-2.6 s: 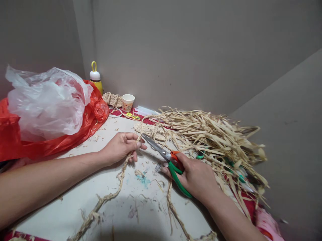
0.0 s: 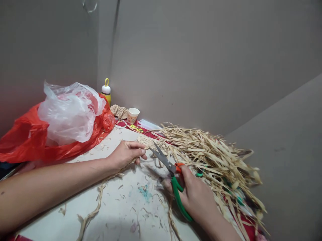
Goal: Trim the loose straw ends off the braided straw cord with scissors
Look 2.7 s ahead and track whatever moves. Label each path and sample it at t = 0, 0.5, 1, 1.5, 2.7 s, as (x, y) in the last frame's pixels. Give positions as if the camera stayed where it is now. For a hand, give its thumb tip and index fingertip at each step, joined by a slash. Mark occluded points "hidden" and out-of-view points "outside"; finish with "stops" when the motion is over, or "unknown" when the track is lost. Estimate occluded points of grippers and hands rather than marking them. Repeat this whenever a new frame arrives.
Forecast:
scissors with green and orange handles: (173, 170) (172, 170) (170, 171) (171, 171) (212, 165)
braided straw cord: (118, 174) (125, 171) (123, 173) (128, 165) (163, 175)
left hand: (147, 152)/(147, 150) (147, 154)/(148, 153) (146, 155)/(147, 155) (146, 153)/(147, 154) (162, 178)/(162, 181)
right hand: (171, 180)/(176, 177) (171, 179)/(179, 177) (171, 180)/(182, 180) (169, 179)/(178, 180) (187, 165)/(194, 168)

